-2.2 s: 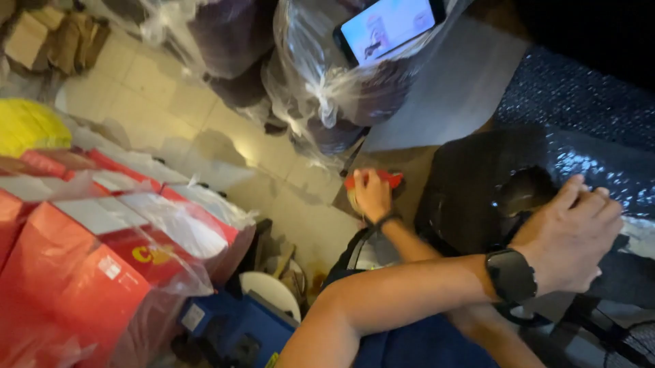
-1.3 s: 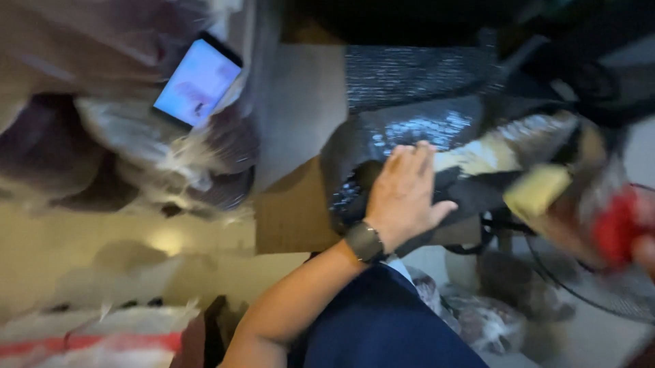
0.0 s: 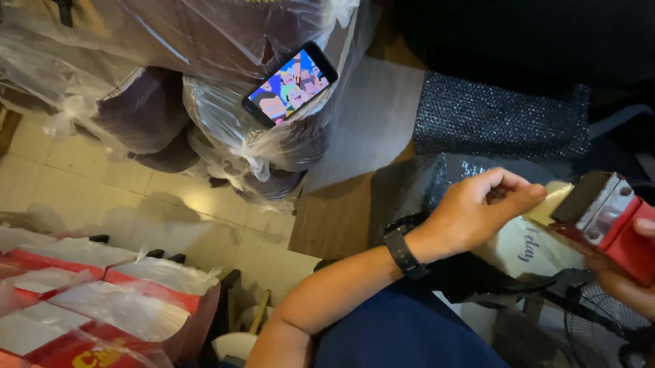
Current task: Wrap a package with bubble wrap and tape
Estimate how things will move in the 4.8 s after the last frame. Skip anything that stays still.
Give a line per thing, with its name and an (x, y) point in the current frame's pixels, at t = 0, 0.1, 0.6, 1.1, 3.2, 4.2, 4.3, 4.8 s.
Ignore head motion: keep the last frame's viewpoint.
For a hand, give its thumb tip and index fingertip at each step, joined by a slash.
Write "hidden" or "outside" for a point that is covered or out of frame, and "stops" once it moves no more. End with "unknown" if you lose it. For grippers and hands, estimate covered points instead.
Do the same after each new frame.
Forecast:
red tape dispenser with tape roll: (599, 217) (601, 227) (610, 206) (580, 235) hidden hidden (557, 271) (576, 351)
package in black bubble wrap: (491, 230) (491, 230) (491, 230) (491, 230) (477, 215) (483, 223) (483, 224) (535, 246)
left hand: (540, 192)/(533, 198) (546, 195)/(536, 200) (602, 126)/(582, 137) (529, 112)/(517, 121) (499, 289)/(525, 268) (501, 280)/(524, 264) stops
right hand: (633, 204)/(616, 192) (627, 227)/(602, 227) (576, 240)/(639, 196) (567, 257)/(590, 212) unknown

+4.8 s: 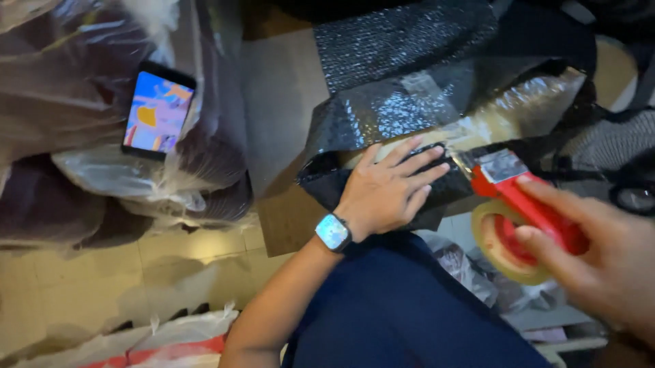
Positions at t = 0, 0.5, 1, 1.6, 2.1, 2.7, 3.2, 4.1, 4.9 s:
red tape dispenser with tape roll: (520, 217) (486, 230) (482, 231) (473, 228) (479, 280) (465, 283) (472, 290) (474, 305) (487, 305)
package in black bubble wrap: (445, 138) (444, 137) (449, 141) (450, 140) (450, 141) (447, 146) (419, 156) (401, 167) (392, 171)
left hand: (431, 186)/(449, 165) (435, 190)/(452, 167) (434, 181)/(437, 166) (436, 181)/(462, 162) (433, 181)/(459, 161) (437, 177)/(459, 161) (435, 171)/(454, 160) (473, 228)/(471, 232) (476, 218)/(475, 227)
right hand: (521, 231)/(524, 179) (481, 253)/(495, 207) (475, 256)/(492, 213) (465, 254)/(478, 209) (469, 310)/(485, 267) (464, 311)/(485, 279) (492, 299)/(469, 262) (495, 305)/(478, 283) (507, 292)/(474, 266)

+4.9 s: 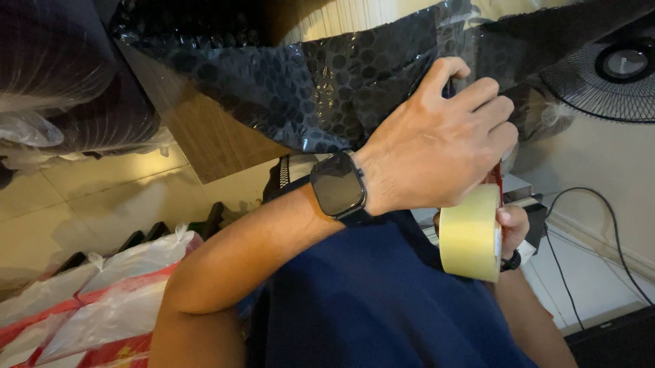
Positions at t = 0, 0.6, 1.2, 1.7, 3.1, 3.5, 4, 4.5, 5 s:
red tape dispenser with tape roll: (473, 229) (466, 196) (451, 178) (436, 185) (463, 146) (481, 72) (458, 18) outside (439, 4)
package in black bubble wrap: (358, 56) (393, 15) outside (451, 18) outside outside (349, 2) (286, 43) (291, 39)
left hand: (492, 133)/(486, 147) (474, 139)/(473, 153) (480, 69)/outside (479, 89)/(515, 3) (445, 89)/(521, 54) outside outside (174, 36)/(86, 10) outside
right hand: (499, 214)/(460, 182) (473, 213)/(491, 167) (446, 184)/(461, 167) (429, 211)/(447, 179) (461, 133)/(461, 119) (450, 89)/(456, 84) (425, 50)/(429, 13) (427, 24)/outside outside

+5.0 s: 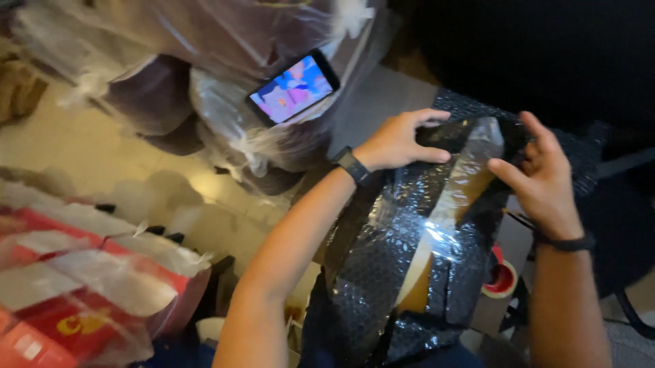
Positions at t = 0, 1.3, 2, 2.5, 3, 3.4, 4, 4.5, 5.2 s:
package in black bubble wrap: (425, 235) (420, 249) (422, 248) (426, 240) (423, 254) (423, 240) (421, 247) (421, 254) (420, 245)
left hand: (448, 160)/(450, 113) (493, 131)/(496, 126) (493, 124)/(498, 119) (443, 164)/(462, 108) (445, 157)/(465, 135) (480, 233)/(485, 198) (477, 229)/(479, 196) (441, 177)/(476, 160) (434, 187)/(442, 173)
right hand: (493, 165)/(522, 115) (454, 162)/(452, 146) (456, 169)/(461, 168) (500, 180)/(534, 124) (490, 166)/(489, 155) (483, 152)/(489, 116) (469, 177)/(464, 158) (468, 185)/(461, 169) (479, 194)/(470, 183)

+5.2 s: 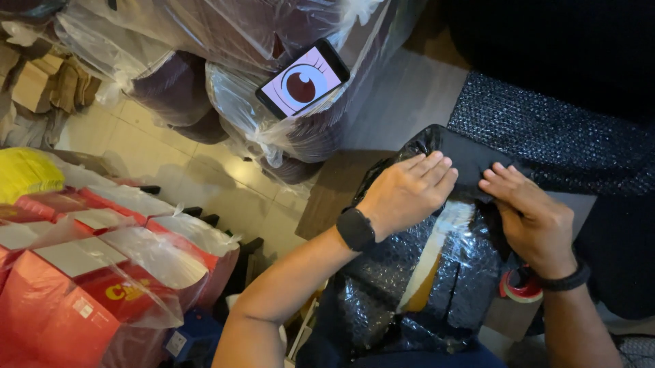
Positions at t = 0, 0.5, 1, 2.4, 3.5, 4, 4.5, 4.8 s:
red tape dispenser with tape roll: (520, 284) (520, 284) (520, 284) (520, 284) (605, 287) (597, 233) (463, 179) (461, 174)
package in black bubble wrap: (425, 245) (435, 244) (421, 261) (409, 262) (412, 262) (411, 269) (404, 272) (400, 274)
left hand: (443, 184)/(452, 170) (459, 220)/(450, 173) (453, 241)/(463, 198) (489, 249)/(463, 217) (482, 251)/(465, 216) (479, 267)/(463, 218) (473, 264)/(461, 218) (468, 264)/(459, 221)
right hand: (494, 194)/(483, 182) (488, 220)/(476, 191) (510, 252)/(489, 223) (538, 270)/(530, 246) (607, 304)/(626, 281) (597, 242)/(618, 175) (447, 162)/(446, 136) (427, 164)/(432, 146)

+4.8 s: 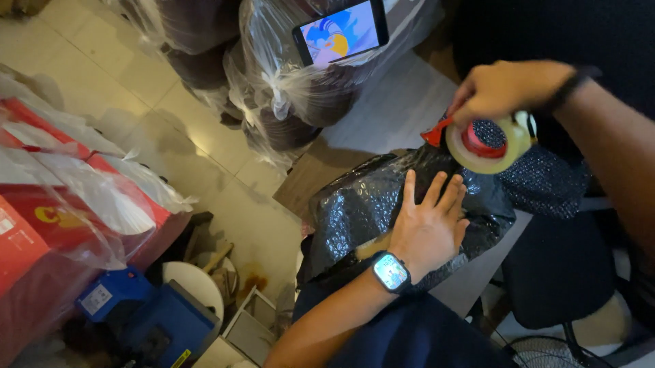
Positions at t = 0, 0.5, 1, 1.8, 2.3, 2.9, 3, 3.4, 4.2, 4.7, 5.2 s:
red tape dispenser with tape roll: (483, 138) (505, 169) (537, 291) (535, 309) (520, 326) (502, 328) (501, 329) (504, 330) (502, 302) (497, 297) (494, 303)
package in black bubble wrap: (407, 223) (409, 224) (417, 223) (409, 224) (418, 222) (418, 222) (418, 222) (418, 222) (388, 223) (413, 229) (412, 222)
left hand: (468, 221)/(464, 186) (467, 220)/(461, 184) (469, 220)/(466, 185) (486, 275)/(495, 252) (545, 311)/(525, 268) (516, 306)/(512, 298) (511, 303)/(507, 296) (499, 274)/(506, 290) (421, 148)/(415, 152) (509, 193)/(507, 160) (498, 255)/(516, 231)
right hand: (454, 126)/(454, 117) (486, 154)/(487, 141) (531, 320)/(533, 268) (522, 283)/(499, 273) (522, 324)/(517, 328) (487, 356)/(511, 315) (481, 354)/(509, 317) (478, 351)/(511, 326) (485, 324)/(501, 290) (479, 320)/(498, 293) (481, 317)/(477, 282)

